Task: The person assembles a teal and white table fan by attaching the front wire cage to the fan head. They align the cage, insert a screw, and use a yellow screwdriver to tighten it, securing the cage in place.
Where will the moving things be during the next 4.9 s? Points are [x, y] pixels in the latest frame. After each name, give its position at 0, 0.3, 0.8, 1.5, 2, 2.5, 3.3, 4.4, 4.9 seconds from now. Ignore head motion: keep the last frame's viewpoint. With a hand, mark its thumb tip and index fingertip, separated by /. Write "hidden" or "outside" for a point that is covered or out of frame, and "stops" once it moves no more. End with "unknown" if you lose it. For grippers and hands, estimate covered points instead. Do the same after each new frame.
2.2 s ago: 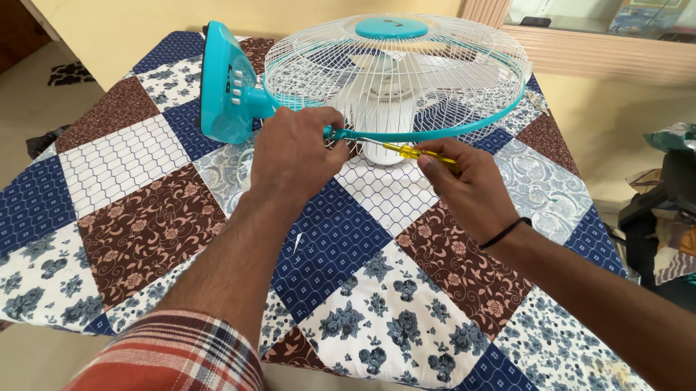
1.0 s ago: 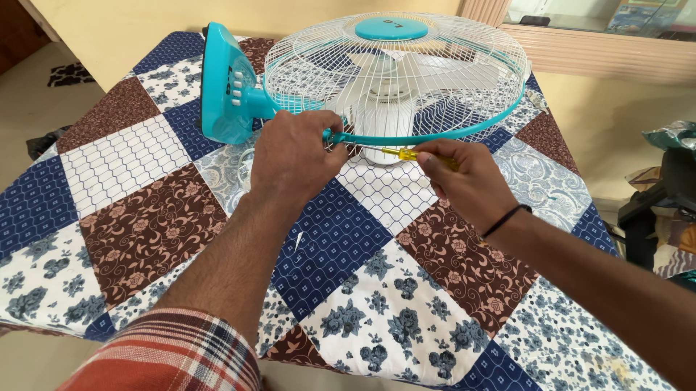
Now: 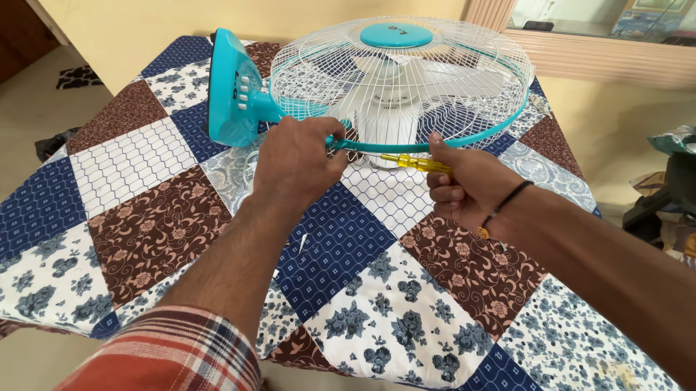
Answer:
right hand: [427, 140]/[437, 164] [423, 163]/[426, 172] [425, 156]/[422, 182] [420, 154]/[427, 173] [420, 159]/[419, 178] [416, 165]/[417, 186] [412, 172]/[410, 170] [410, 161]/[422, 160] [415, 147]/[416, 171]

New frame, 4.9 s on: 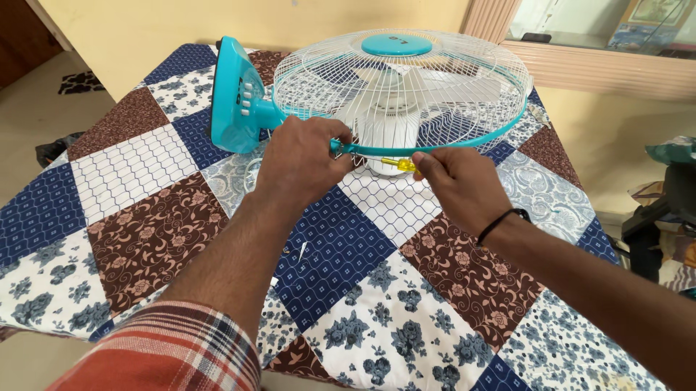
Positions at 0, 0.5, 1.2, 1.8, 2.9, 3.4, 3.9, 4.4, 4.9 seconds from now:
yellow screwdriver: [407, 165] [409, 161] [404, 161] [409, 153] [406, 147] [401, 161] [405, 153] [402, 154] [396, 164]
left hand: [354, 161]/[348, 144] [353, 156]/[348, 139] [348, 154]/[345, 138] [355, 161]/[349, 143] [351, 151]/[346, 136] [351, 149]/[346, 135] [351, 147]/[346, 132] [353, 151]/[345, 135] [352, 153]/[346, 133]
right hand: [418, 154]/[418, 177] [414, 174]/[432, 165] [418, 145]/[412, 183] [418, 159]/[425, 156] [413, 152]/[422, 147] [411, 151]/[403, 180] [407, 163]/[418, 156] [405, 159]/[411, 159] [401, 160]/[401, 179]

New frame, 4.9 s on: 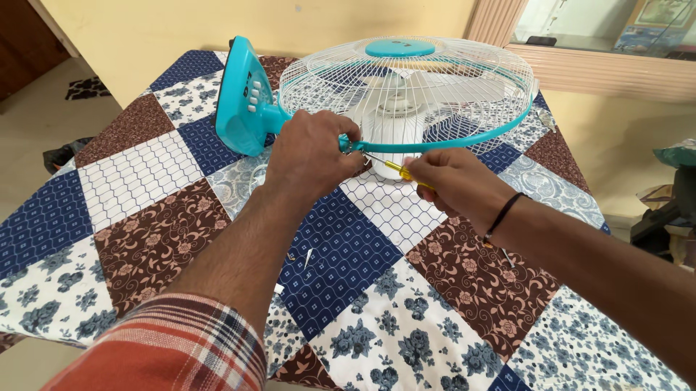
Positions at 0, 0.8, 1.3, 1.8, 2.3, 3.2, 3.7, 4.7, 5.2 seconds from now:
yellow screwdriver: [405, 173] [409, 162] [398, 172] [410, 160] [401, 176] [409, 161] [401, 167] [408, 158] [399, 178]
right hand: [410, 168]/[410, 187] [415, 161]/[421, 175] [400, 172]/[411, 187] [414, 169]/[419, 161] [405, 174]/[408, 197] [412, 172]/[411, 160] [407, 169]/[407, 176] [411, 167]/[414, 159] [400, 172]/[396, 193]

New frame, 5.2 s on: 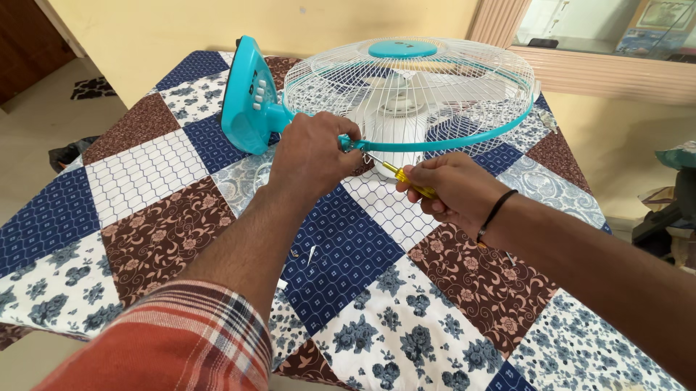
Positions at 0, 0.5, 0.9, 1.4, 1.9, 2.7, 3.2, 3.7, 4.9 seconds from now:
yellow screwdriver: [402, 175] [411, 157] [398, 170] [399, 176] [411, 151] [397, 174] [409, 157] [410, 153] [402, 149]
right hand: [403, 169]/[399, 190] [412, 169]/[420, 159] [401, 172]/[402, 181] [402, 169]/[397, 185] [414, 163]/[414, 150] [403, 169]/[392, 193] [414, 161]/[409, 172] [408, 162]/[408, 150] [405, 149]/[408, 151]

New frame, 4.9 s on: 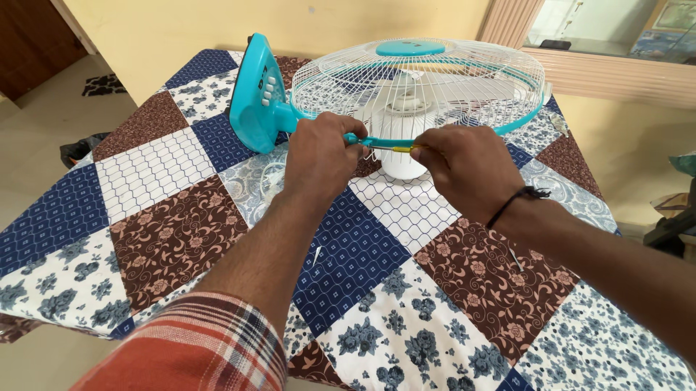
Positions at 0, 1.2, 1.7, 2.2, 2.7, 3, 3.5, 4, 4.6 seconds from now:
yellow screwdriver: [411, 150] [470, 120] [438, 124] [445, 123] [440, 120] [438, 119] [442, 126] [438, 151] [404, 136]
left hand: [364, 150]/[364, 134] [364, 154]/[365, 138] [378, 152]/[384, 132] [397, 147]/[354, 127] [352, 127]/[366, 145] [347, 124]/[366, 147] [360, 125]/[372, 131] [331, 118]/[354, 128] [328, 111]/[348, 121]
right hand: [414, 151]/[417, 153] [452, 140]/[467, 120] [426, 142]/[439, 130] [429, 137]/[447, 128] [425, 135]/[442, 127] [423, 133]/[442, 126] [429, 135]/[454, 116] [442, 158]/[446, 151] [407, 144]/[399, 127]

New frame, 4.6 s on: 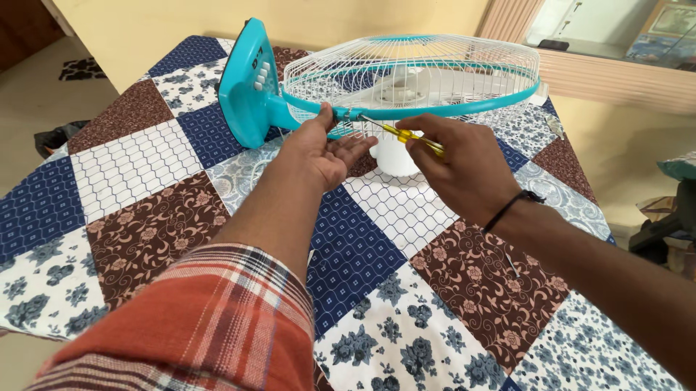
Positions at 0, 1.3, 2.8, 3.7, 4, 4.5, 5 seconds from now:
yellow screwdriver: [405, 135] [406, 136] [401, 139] [404, 156] [414, 141] [408, 135] [397, 141]
left hand: [323, 105]/[344, 116] [325, 107]/[344, 119] [326, 113]/[344, 127] [331, 116]/[349, 130] [333, 116]/[352, 129] [332, 118]/[350, 134] [330, 119]/[348, 135]
right hand: [407, 144]/[399, 126] [407, 145]/[399, 128] [405, 132]/[394, 149] [405, 149]/[409, 161] [411, 152]/[417, 140] [412, 147]/[415, 136] [399, 144]/[406, 153]

